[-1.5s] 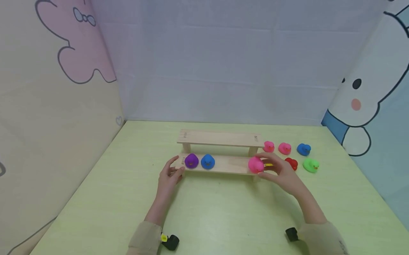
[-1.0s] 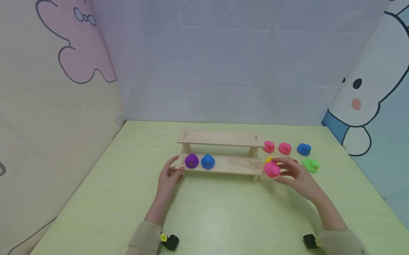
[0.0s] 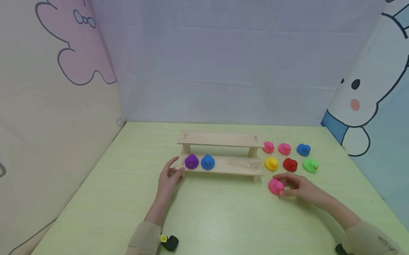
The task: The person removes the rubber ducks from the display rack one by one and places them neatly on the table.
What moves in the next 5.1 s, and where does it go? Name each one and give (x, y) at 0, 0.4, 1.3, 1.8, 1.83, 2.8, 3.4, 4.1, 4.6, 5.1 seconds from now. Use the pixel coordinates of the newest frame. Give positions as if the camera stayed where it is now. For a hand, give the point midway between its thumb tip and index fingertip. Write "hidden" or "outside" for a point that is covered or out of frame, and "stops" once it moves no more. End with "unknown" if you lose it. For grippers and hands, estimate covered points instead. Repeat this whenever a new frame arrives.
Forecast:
blue rubber duck: (208, 162) (208, 162) (208, 162) (208, 162) (208, 162) (208, 162) (208, 163) (211, 164) (221, 164) (239, 161)
right hand: (274, 184) (275, 185) (276, 185) (273, 173) (273, 171) (220, 158) (204, 160) (207, 164) (218, 165) (237, 160)

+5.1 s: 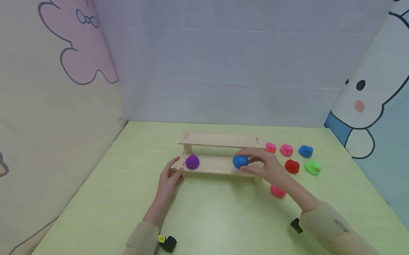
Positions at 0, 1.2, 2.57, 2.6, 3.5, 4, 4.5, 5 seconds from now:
blue rubber duck: (240, 162) (274, 168) (301, 188) stops
right hand: (238, 161) (273, 167) (298, 185) (299, 185) (297, 187) (298, 186) (295, 171) (276, 157)

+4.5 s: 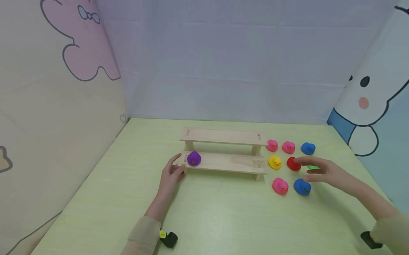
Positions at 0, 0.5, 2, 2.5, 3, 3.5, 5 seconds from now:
purple rubber duck: (194, 159) (194, 159) (194, 159) (194, 160) (195, 162) (204, 166) (275, 161)
right hand: (297, 168) (278, 154) (191, 156) (190, 160) (191, 162) (201, 168) (275, 161)

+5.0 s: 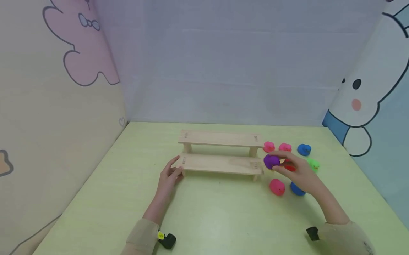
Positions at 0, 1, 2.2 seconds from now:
purple rubber duck: (272, 161) (317, 179) (322, 187)
right hand: (271, 162) (317, 177) (320, 185)

